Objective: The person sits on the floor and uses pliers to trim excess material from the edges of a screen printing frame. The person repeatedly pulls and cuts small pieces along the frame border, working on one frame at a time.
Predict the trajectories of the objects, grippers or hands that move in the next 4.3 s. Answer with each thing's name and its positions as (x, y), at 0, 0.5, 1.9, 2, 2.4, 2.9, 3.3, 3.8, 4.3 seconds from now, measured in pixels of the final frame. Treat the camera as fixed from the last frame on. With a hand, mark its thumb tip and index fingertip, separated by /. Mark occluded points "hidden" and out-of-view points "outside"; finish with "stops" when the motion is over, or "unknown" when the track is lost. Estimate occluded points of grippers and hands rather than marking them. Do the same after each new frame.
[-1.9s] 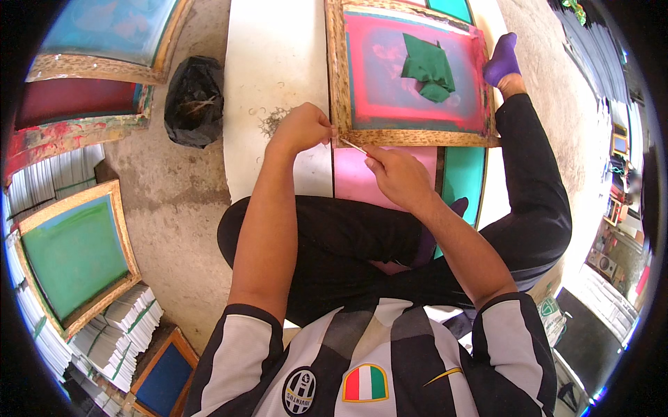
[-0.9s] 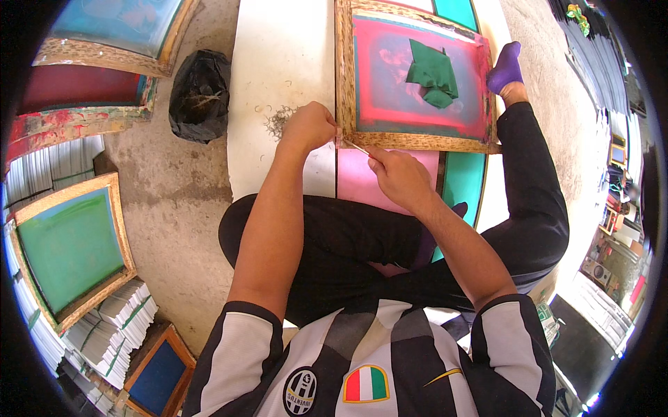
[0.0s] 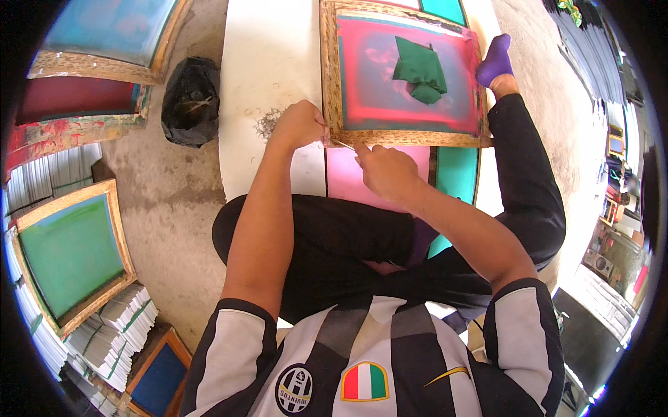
left hand: (324, 130)/(320, 132) (322, 127)/(318, 131) (323, 127)/(316, 131) (321, 129)/(317, 129) (323, 127)/(317, 131) (325, 127)/(317, 131) (329, 126)/(321, 132) (324, 134)/(321, 136) (322, 142)/(322, 145)

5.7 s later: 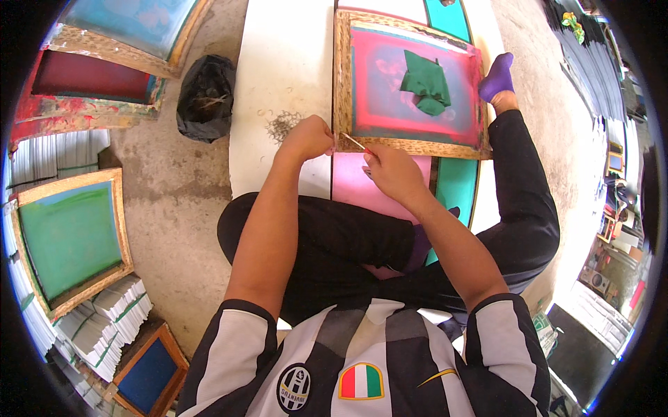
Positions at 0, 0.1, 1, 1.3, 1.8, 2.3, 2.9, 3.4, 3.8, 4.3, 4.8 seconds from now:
red-handled screwdriver: (366, 150) (363, 151) (360, 154) (363, 153) (363, 152) (362, 151) (364, 152) (365, 155) (361, 161) (385, 162) (415, 130)
left hand: (329, 146)/(329, 147) (326, 146)/(326, 147) (328, 144)/(327, 147) (326, 143)/(324, 147) (329, 141)/(328, 147) (327, 141)/(326, 147) (327, 147)/(327, 147) (327, 144)/(326, 146) (329, 143)/(326, 147) (328, 141)/(322, 147) (345, 142)/(338, 135)
right hand: (368, 156)/(369, 156) (366, 157)/(368, 159) (364, 154)/(357, 163) (367, 158)/(369, 159) (366, 156)/(366, 157) (364, 155)/(366, 161) (364, 157)/(363, 164) (370, 161)/(371, 160) (365, 167)/(366, 167) (380, 169)/(386, 161) (415, 140)/(420, 128)

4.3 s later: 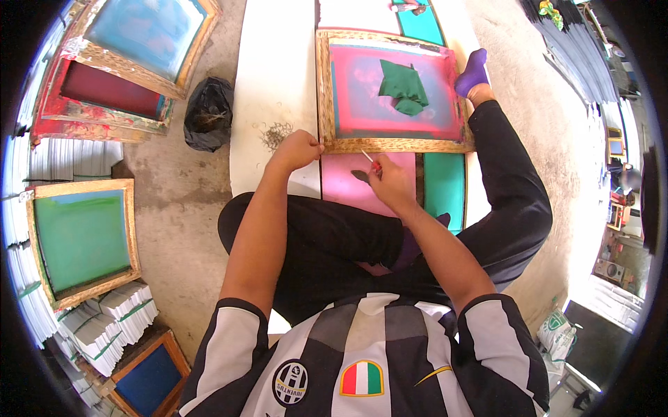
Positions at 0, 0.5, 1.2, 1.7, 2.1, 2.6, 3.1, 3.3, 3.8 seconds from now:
wooden screen printing frame with pink mesh: (395, 92) (396, 88) (399, 111) (406, 117) (398, 108) (389, 103) (382, 102) stops
red-handled screwdriver: (374, 164) (402, 134) (392, 154) (380, 154) (351, 132) (334, 145) (333, 148) stops
left hand: (320, 148)/(315, 154) (336, 149)/(330, 144) (324, 147)/(307, 148) (313, 143)/(307, 138) (310, 142)/(304, 139) (308, 141)/(302, 150) (306, 140)/(304, 146) (306, 144)/(303, 149) (302, 146)/(302, 150)
right hand: (370, 171)/(375, 163) (402, 144)/(406, 132) (386, 167)/(398, 159) (374, 171)/(387, 163) (355, 144)/(362, 136) (342, 157)/(338, 144) (342, 159)/(338, 147) (341, 160)/(337, 149) (341, 165)/(336, 152)

